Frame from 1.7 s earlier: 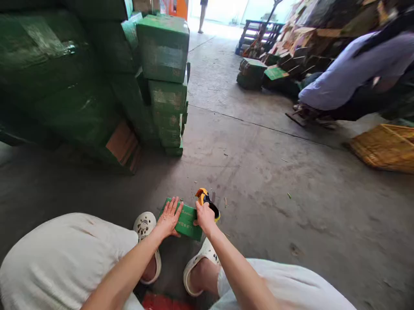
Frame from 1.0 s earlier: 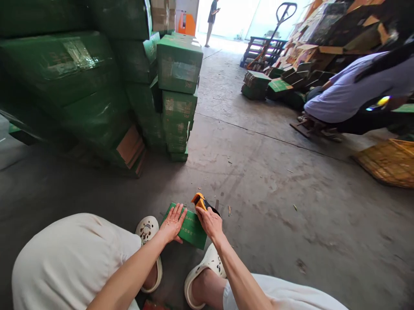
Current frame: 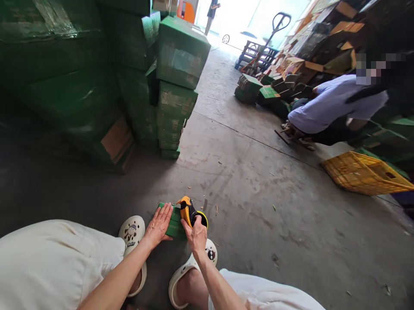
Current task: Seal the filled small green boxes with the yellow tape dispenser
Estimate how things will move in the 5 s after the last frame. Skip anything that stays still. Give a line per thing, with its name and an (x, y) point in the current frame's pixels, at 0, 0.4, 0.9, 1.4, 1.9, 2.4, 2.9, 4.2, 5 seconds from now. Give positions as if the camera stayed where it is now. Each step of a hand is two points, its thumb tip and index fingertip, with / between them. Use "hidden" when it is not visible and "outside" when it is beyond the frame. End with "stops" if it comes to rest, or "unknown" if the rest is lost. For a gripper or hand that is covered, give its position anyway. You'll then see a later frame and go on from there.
yellow tape dispenser: (191, 214) (189, 207) (178, 219) (177, 218) (176, 217) (174, 218) (184, 224) (174, 221) (175, 221)
left hand: (171, 237)/(173, 208) (169, 236)/(173, 208) (167, 239)/(174, 210) (168, 228)/(169, 207) (165, 205)/(165, 211) (162, 203)/(159, 206) (142, 201)/(143, 203) (154, 208)/(155, 209) (155, 208)/(155, 207)
right hand: (184, 219)/(192, 218) (187, 212)/(192, 214) (175, 215)/(185, 221) (174, 214)/(184, 220) (173, 214)/(182, 219) (170, 214)/(179, 220) (181, 219)/(192, 224) (172, 214)/(182, 221) (172, 214)/(181, 219)

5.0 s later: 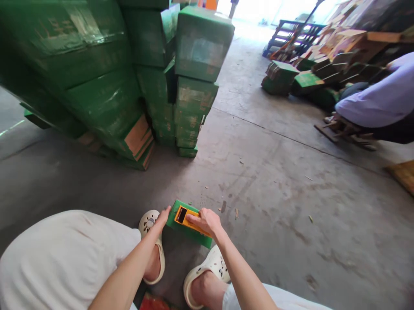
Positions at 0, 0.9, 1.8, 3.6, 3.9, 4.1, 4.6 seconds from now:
small green cardboard box: (190, 224) (192, 224) (191, 224) (196, 229) stops
yellow tape dispenser: (192, 221) (212, 234) (214, 234) (285, 274) (246, 254) (231, 243) (232, 247)
left hand: (173, 206)/(172, 205) (180, 234)/(183, 202) (190, 240)/(198, 211) (206, 251)/(219, 226) (207, 251)/(220, 226) (208, 251)/(219, 225) (201, 251)/(217, 224)
right hand: (189, 214)/(199, 220) (204, 233)/(220, 238) (206, 235)/(216, 234) (271, 271)/(288, 279) (236, 252)/(241, 246) (224, 244)/(228, 237) (225, 245)/(228, 239)

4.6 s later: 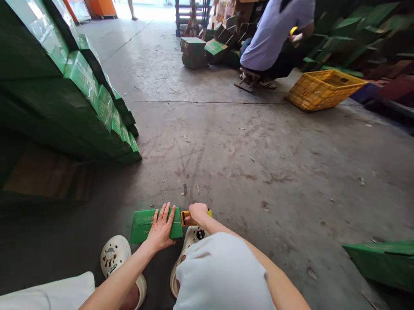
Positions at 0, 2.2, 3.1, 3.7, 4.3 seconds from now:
small green cardboard box: (156, 225) (149, 213) (153, 214) (149, 206) (144, 206)
yellow tape dispenser: (195, 218) (173, 232) (174, 232) (164, 224) (173, 233)
left hand: (171, 239)/(174, 207) (132, 193)/(132, 197) (142, 200)/(141, 195) (137, 205)/(137, 196) (143, 214)/(136, 193)
right hand: (188, 220)/(191, 213) (171, 233)/(177, 237) (171, 230)/(176, 236) (160, 224)/(166, 229) (167, 229)/(172, 237)

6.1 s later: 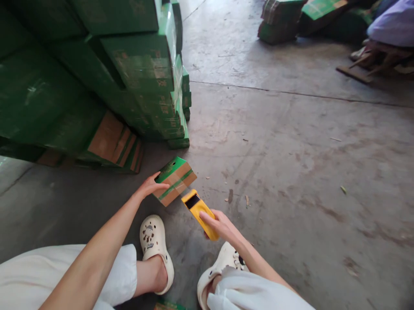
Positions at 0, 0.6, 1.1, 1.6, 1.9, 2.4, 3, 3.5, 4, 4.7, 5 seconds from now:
small green cardboard box: (173, 181) (166, 171) (166, 168) (166, 168) (166, 166) (164, 162) (167, 162) (157, 179) hidden hidden hidden
yellow tape dispenser: (201, 214) (187, 195) (185, 191) (197, 204) (182, 186) (183, 180) (185, 173) (217, 173) (254, 146) (227, 187) (223, 185)
left hand: (169, 185)/(161, 171) (158, 170)/(152, 160) (166, 186)/(160, 158) (162, 183)/(161, 157) (161, 180)/(160, 154) (160, 175)/(157, 151) (169, 177)/(163, 153) (155, 183)/(151, 150) unknown
right hand: (198, 210)/(201, 219) (184, 193)/(189, 201) (182, 189)/(186, 197) (194, 202)/(202, 209) (178, 183)/(184, 192) unknown

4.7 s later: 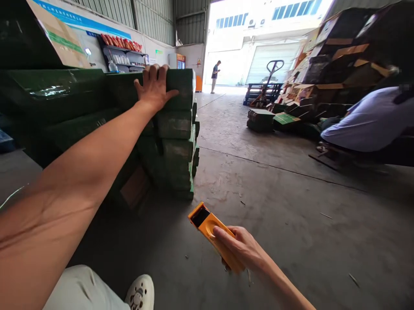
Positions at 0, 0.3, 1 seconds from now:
left hand: (180, 92)/(166, 67) (176, 96)/(161, 67) (175, 159)/(178, 136)
right hand: (212, 226)/(218, 243) (211, 227)/(216, 245) (206, 234)/(215, 250)

